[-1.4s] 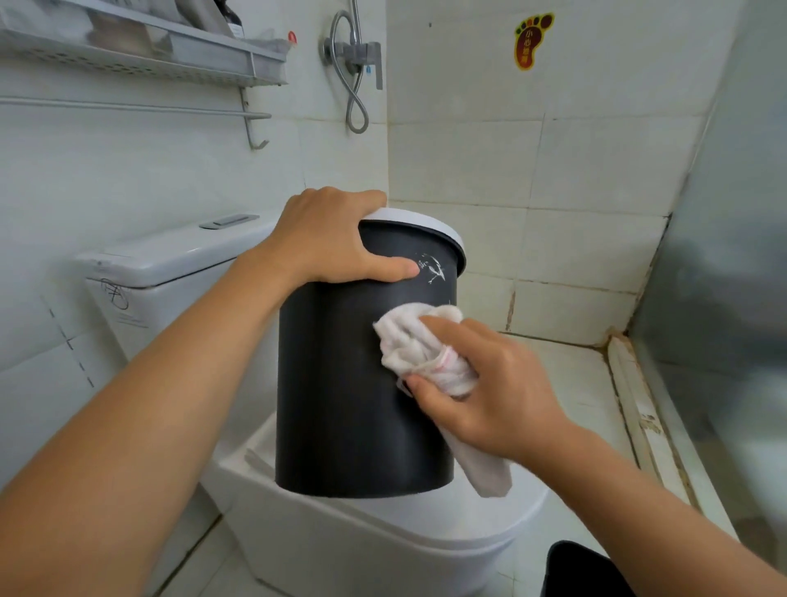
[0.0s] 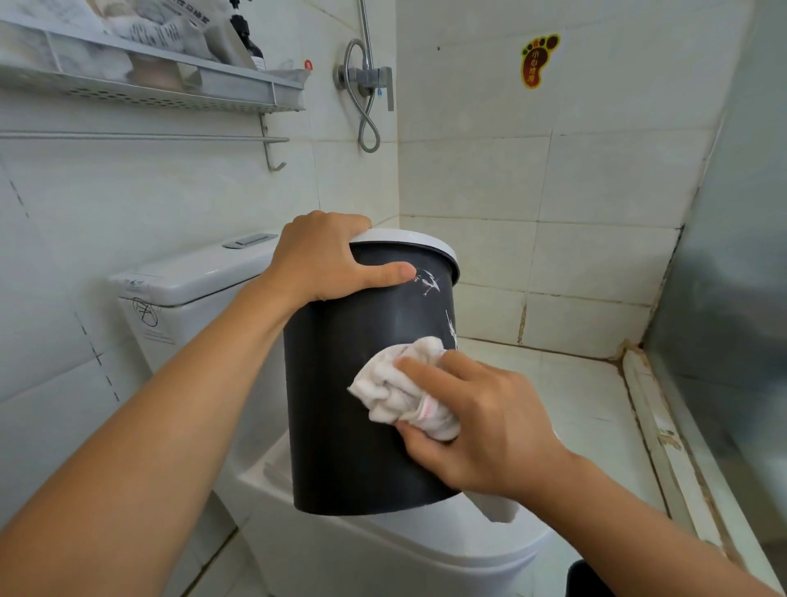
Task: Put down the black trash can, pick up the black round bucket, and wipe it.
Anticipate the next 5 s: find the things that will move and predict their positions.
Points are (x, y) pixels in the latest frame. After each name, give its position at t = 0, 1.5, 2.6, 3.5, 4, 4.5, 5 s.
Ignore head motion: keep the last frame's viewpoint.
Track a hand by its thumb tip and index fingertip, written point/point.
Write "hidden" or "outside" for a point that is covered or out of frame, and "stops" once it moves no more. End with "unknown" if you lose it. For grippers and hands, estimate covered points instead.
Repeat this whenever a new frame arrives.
black round bucket with white rim: (371, 373) (389, 391) (393, 395) (377, 385) (377, 377) (369, 367) (394, 358)
white cloth: (403, 388) (483, 314) (459, 301) (471, 322) (473, 323) (494, 290) (451, 284)
left hand: (407, 266)/(340, 252) (421, 305)/(373, 266) (435, 310)/(387, 267) (403, 293)/(348, 258) (408, 295)/(364, 260) (421, 289)/(383, 239) (402, 288)/(369, 258)
right hand: (404, 424)/(400, 377) (457, 287)/(469, 272) (428, 286)/(436, 258) (467, 334)/(467, 292) (447, 339)/(471, 299) (469, 308)/(498, 256) (438, 312)/(451, 253)

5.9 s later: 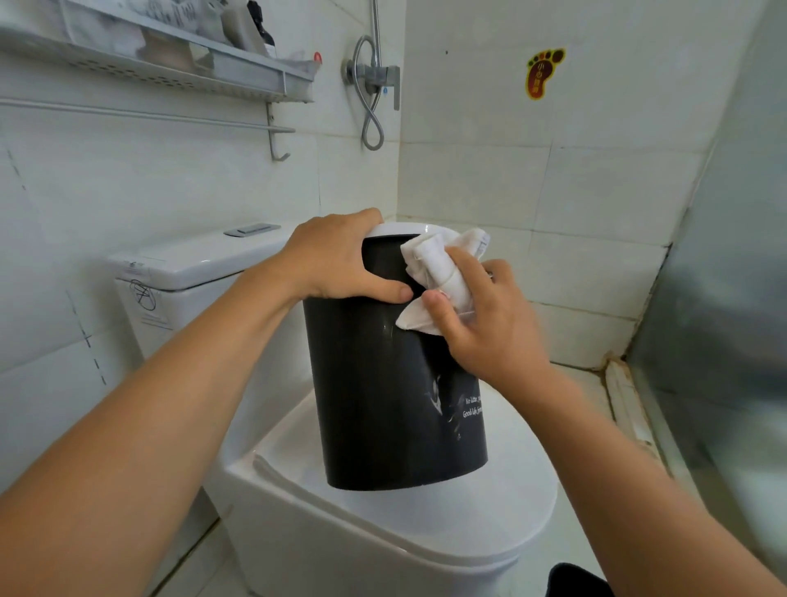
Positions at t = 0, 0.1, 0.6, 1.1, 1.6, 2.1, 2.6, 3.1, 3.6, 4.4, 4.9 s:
black round bucket with white rim: (393, 358) (392, 357) (386, 357) (373, 348) (373, 347) (380, 352) (377, 354) (377, 360) (377, 364) (368, 368) (370, 368)
white cloth: (439, 277) (440, 276) (424, 359) (416, 379) (416, 370) (426, 325) (423, 397) (383, 312) (372, 285) (424, 319) (434, 325)
left hand: (413, 292)/(371, 251) (411, 292)/(368, 250) (404, 294)/(357, 254) (395, 283)/(344, 251) (396, 279)/(347, 251) (396, 284)/(348, 253) (395, 280)/(350, 253) (373, 196)/(361, 238) (378, 193)/(371, 248) (375, 219)/(346, 246) (391, 228)/(348, 243)
right hand: (432, 295)/(448, 253) (434, 290)/(446, 260) (423, 382)/(429, 334) (417, 404)/(414, 355) (413, 395)/(415, 349) (420, 339)/(418, 299) (425, 422)/(419, 378) (381, 330)/(383, 292) (365, 305)/(367, 268) (412, 326)/(413, 288) (426, 336)/(425, 297)

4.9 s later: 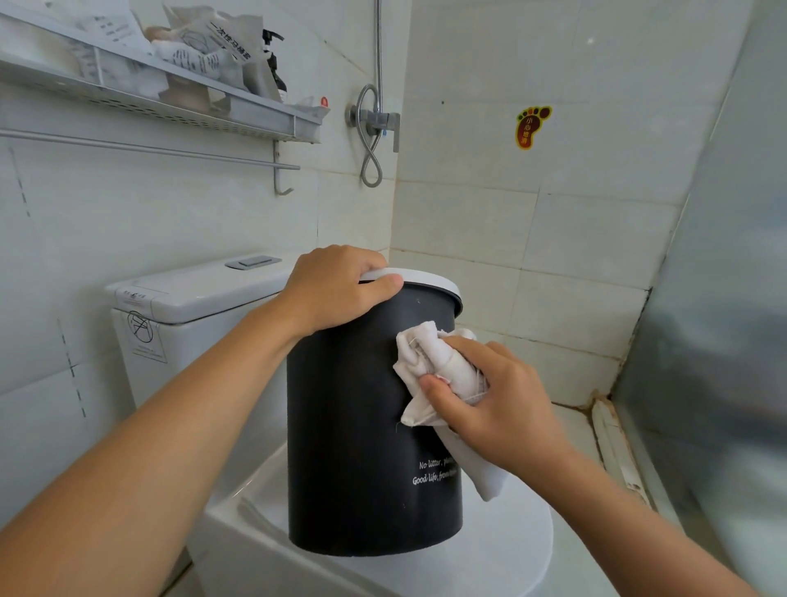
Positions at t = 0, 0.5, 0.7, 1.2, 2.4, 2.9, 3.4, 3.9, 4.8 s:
white cloth: (439, 372) (420, 385) (415, 393) (429, 338) (384, 488) (384, 463) (390, 396) (410, 332) (406, 372)
left hand: (398, 274)/(356, 286) (399, 275)/(358, 288) (399, 275)/(357, 284) (404, 279)/(364, 293) (388, 276)/(345, 285) (390, 274)/(349, 283) (386, 272)/(345, 282) (386, 274)/(347, 282) (375, 278)/(330, 289)
right hand: (431, 382)/(430, 342) (416, 410)/(414, 362) (417, 417)/(413, 367) (419, 355)/(418, 316) (398, 524)/(385, 459) (394, 496)/(389, 434) (390, 427)/(394, 373) (397, 348)/(408, 310) (407, 391)/(409, 359)

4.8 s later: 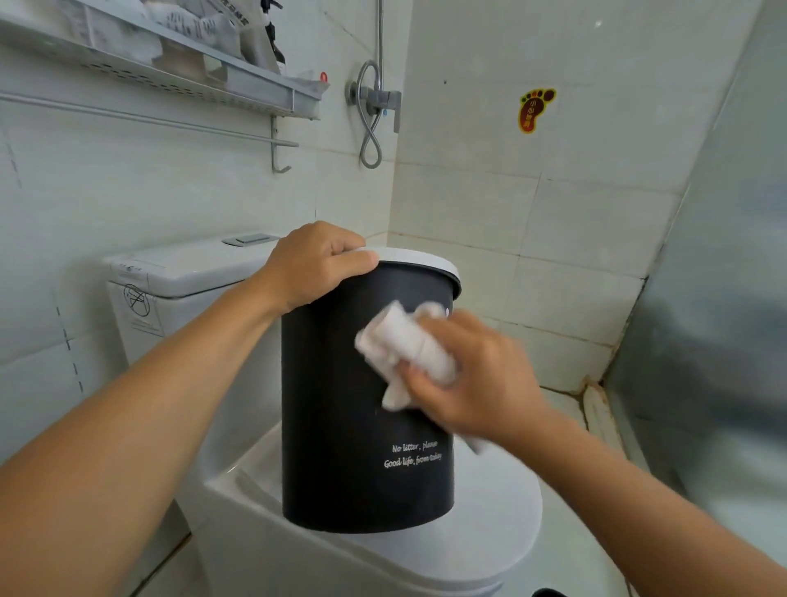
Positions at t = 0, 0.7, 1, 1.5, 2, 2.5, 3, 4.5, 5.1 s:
black round bucket with white rim: (368, 390) (359, 391) (388, 389) (398, 395) (397, 399) (396, 397) (387, 387) (394, 403) (388, 400)
white cloth: (405, 348) (419, 339) (476, 329) (419, 374) (407, 419) (420, 425) (415, 442) (449, 300) (434, 364)
left hand: (375, 254)/(329, 265) (406, 258)/(368, 269) (403, 248)/(362, 264) (418, 258)/(388, 275) (413, 260)/(376, 271) (410, 261)/(375, 272) (398, 255)/(362, 266) (412, 264)/(378, 285) (396, 261)/(357, 272)
right hand: (405, 366)/(407, 335) (412, 350)/(420, 333) (469, 336)/(480, 332) (424, 399)/(426, 360) (417, 446)/(410, 394) (423, 445)/(422, 400) (422, 466)/(413, 416) (443, 313)/(466, 317) (436, 377)/(448, 373)

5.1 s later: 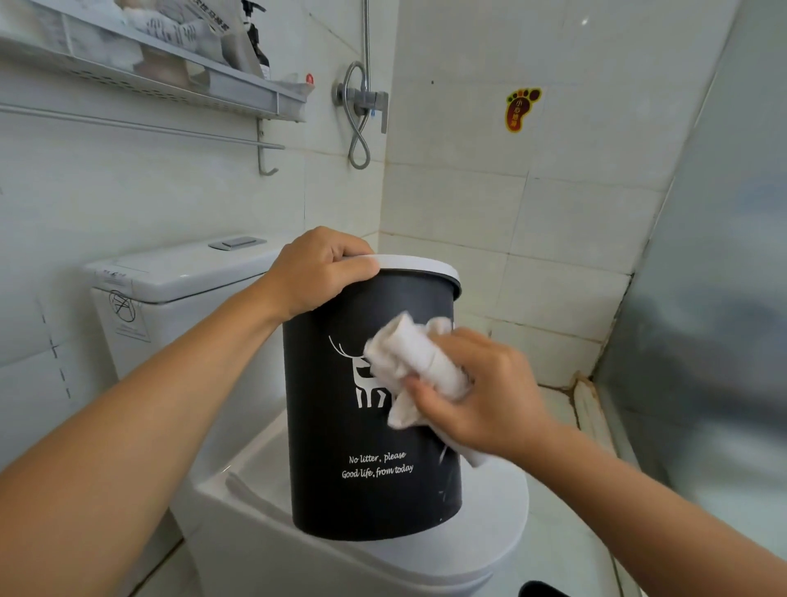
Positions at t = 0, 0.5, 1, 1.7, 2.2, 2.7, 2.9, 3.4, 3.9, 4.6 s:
black round bucket with white rim: (371, 399) (369, 395) (370, 403) (387, 385) (387, 385) (382, 392) (382, 389) (384, 393) (378, 393) (385, 381)
white cloth: (414, 363) (404, 345) (406, 348) (449, 351) (422, 329) (416, 311) (407, 382) (413, 375) (399, 429) (414, 429)
left hand: (377, 263)/(339, 274) (373, 261)/(338, 277) (418, 261)/(390, 277) (401, 264)/(390, 279) (404, 261)/(382, 277) (395, 261)/(366, 282) (396, 260)/(357, 277) (396, 261)/(359, 280) (389, 263)/(353, 281) (403, 262)/(363, 269)
right hand: (417, 376)/(429, 372) (408, 362)/(412, 339) (399, 368)/(409, 331) (444, 365)/(451, 340) (415, 348)/(422, 321) (410, 324)/(422, 314) (408, 401)/(406, 379) (414, 393)/(415, 376) (407, 450)/(402, 417) (416, 450)/(419, 409)

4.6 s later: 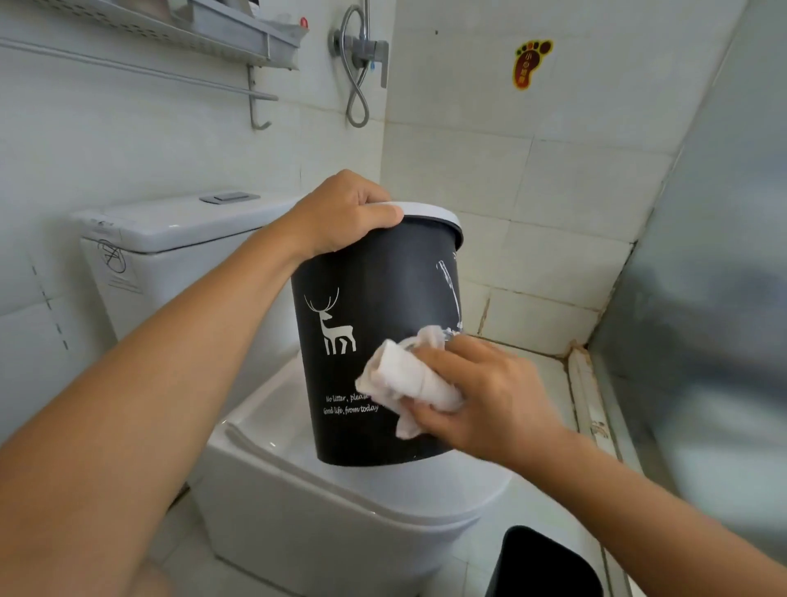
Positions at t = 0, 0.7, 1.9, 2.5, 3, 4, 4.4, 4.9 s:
black round bucket with white rim: (379, 335) (382, 333) (378, 332) (385, 345) (380, 347) (381, 350) (385, 357) (380, 358)
white cloth: (407, 380) (417, 379) (405, 433) (419, 266) (430, 256) (500, 255) (417, 273) (425, 276)
left hand: (399, 214)/(358, 221) (400, 214)/(363, 224) (393, 214)/(351, 224) (408, 214)/(364, 232) (394, 215)/(354, 227) (411, 215)/(392, 234) (418, 203)/(379, 226) (418, 209)/(371, 228)
right hand: (408, 399)/(413, 361) (416, 405)/(424, 362) (410, 463)/(409, 407) (412, 292)/(431, 282) (421, 269)/(436, 268) (490, 261)/(504, 259) (414, 289)/(419, 255) (422, 296)/(438, 286)

